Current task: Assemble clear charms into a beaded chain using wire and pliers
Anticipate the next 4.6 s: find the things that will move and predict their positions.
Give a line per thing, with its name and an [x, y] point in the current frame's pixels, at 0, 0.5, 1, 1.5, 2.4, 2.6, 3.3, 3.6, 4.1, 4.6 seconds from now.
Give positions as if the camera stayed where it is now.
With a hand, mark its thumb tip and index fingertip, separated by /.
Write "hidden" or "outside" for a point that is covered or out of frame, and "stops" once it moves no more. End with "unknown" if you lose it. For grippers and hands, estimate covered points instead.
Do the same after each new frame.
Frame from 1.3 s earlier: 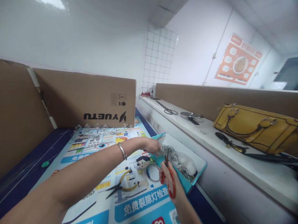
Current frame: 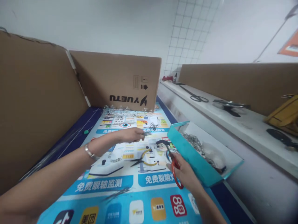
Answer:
red-handled scissors: [175, 167] [151, 175] [147, 168] stops
bundle of short metal wires: [147, 133] [96, 140] [94, 136] [96, 136] [101, 144] [101, 149] [105, 150] [106, 149] [102, 154] [104, 154]
clear beaded chain: [115, 160] [115, 160] [115, 160] [115, 160] [115, 160] [115, 160] [115, 160] [117, 159] [120, 153] [120, 153]
left hand: [144, 139]/[143, 142] [99, 138]/[98, 143] [98, 137]/[99, 140] [99, 137]/[100, 141] [99, 145]/[100, 148] [99, 148]/[100, 151] [101, 150]/[102, 151] [101, 152]/[103, 153] [96, 156]/[99, 156] [98, 156]/[99, 157]
right hand: [169, 165]/[169, 156] [157, 180]/[150, 172] [156, 137]/[154, 137] [151, 134]/[152, 132] [142, 143]/[142, 144] [137, 148]/[133, 149] [127, 158]/[122, 157] [127, 159]/[125, 157] [125, 154]/[128, 156] [119, 187]/[121, 181]

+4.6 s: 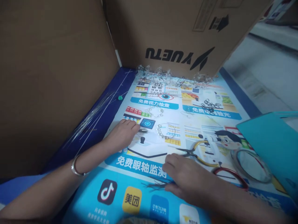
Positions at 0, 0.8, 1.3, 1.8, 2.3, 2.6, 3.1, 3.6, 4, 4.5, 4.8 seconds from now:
bundle of short metal wires: [142, 131] [131, 133] [121, 135] [121, 134] [119, 131] [118, 131] [117, 130] [127, 133] [137, 136] [152, 140] [152, 140]
clear beaded chain: [162, 133] [162, 133] [162, 133] [162, 133] hidden hidden hidden [158, 133] [173, 129] stops
left hand: [135, 131]/[136, 132] [133, 133]/[137, 133] [137, 134]/[137, 134] [135, 133]/[137, 134] [136, 132]/[136, 133] [133, 131]/[134, 133] [133, 134]/[134, 134] [146, 137]/[145, 141] [167, 129]/[165, 133] [166, 132]/[165, 135] [163, 130]/[164, 133]
right hand: [166, 183]/[167, 175] [172, 144]/[168, 145] [161, 112]/[159, 114] [159, 125]/[158, 126] [145, 130]/[146, 133] [147, 130]/[147, 132] [149, 130]/[149, 134] [163, 137]/[163, 144] [181, 132]/[178, 136] [182, 135]/[175, 136] [181, 132]/[174, 133]

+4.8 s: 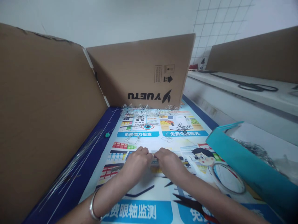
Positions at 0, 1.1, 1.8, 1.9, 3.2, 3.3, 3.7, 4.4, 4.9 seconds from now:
clear beaded chain: [154, 158] [154, 158] [149, 164] [146, 166] [146, 166] [146, 166] [149, 167] [152, 164] [151, 163]
left hand: [146, 160]/[148, 163] [155, 156]/[153, 155] [142, 161]/[144, 161] [129, 158]/[129, 159] [134, 155]/[137, 157] [136, 155]/[140, 158] [144, 164]/[148, 165] [144, 166]/[145, 169] [145, 161]/[149, 162]
right hand: [162, 159]/[157, 161] [156, 155]/[157, 156] [159, 151]/[160, 152] [162, 151]/[162, 150] [167, 152]/[163, 149] [166, 151]/[162, 148] [155, 167]/[150, 168] [159, 167]/[156, 171] [157, 163]/[154, 164]

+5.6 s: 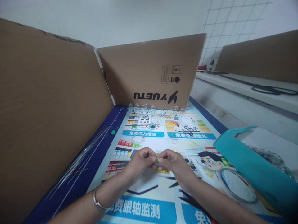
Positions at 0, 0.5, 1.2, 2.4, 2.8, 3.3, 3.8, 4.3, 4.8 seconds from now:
clear beaded chain: [157, 162] [152, 165] [152, 166] [152, 166] [151, 164] [153, 164] [153, 165] [151, 166] [154, 166]
left hand: [159, 159]/[156, 159] [147, 158]/[148, 159] [130, 158]/[129, 161] [130, 161]/[130, 164] [140, 161]/[140, 164] [140, 167]/[141, 170] [141, 166]/[142, 172] [133, 177]/[135, 177] [145, 167]/[146, 173]
right hand: [158, 159]/[161, 160] [168, 152]/[168, 152] [171, 153]/[170, 152] [167, 157]/[167, 162] [160, 163]/[158, 166] [162, 168]/[160, 174] [163, 170]/[161, 175] [164, 171]/[162, 176] [166, 170]/[163, 174]

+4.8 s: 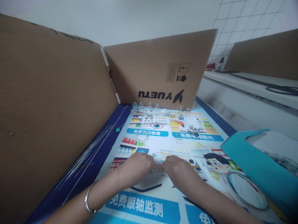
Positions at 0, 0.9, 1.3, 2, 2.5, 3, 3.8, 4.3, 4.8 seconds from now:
left hand: [149, 166]/[149, 171] [163, 159]/[159, 159] [164, 159]/[160, 160] [147, 177]/[145, 174] [145, 171]/[147, 174] [151, 175]/[148, 175] [148, 165]/[149, 169] [150, 164]/[150, 169] [155, 161]/[158, 163]
right hand: [170, 170]/[166, 173] [163, 158]/[165, 160] [163, 158]/[165, 160] [179, 155]/[178, 156] [174, 156]/[175, 160] [163, 176]/[162, 179] [169, 167]/[168, 172] [172, 169]/[165, 171] [165, 163]/[165, 164]

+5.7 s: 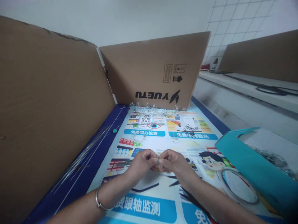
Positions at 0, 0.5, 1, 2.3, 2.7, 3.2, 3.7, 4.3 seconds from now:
clear beaded chain: [158, 162] [153, 164] [153, 164] [153, 167] [153, 166] [154, 164] [155, 165] [157, 162]
left hand: [159, 159]/[157, 160] [132, 154]/[130, 156] [133, 157]/[132, 160] [148, 168]/[152, 170] [142, 169]/[144, 173] [143, 164]/[143, 168] [147, 165]/[147, 169] [152, 160]/[155, 162]
right hand: [159, 159]/[161, 160] [176, 150]/[175, 152] [176, 149]/[177, 154] [160, 168]/[157, 172] [163, 162]/[162, 167] [162, 163]/[158, 162] [164, 168]/[162, 172] [161, 162]/[161, 163]

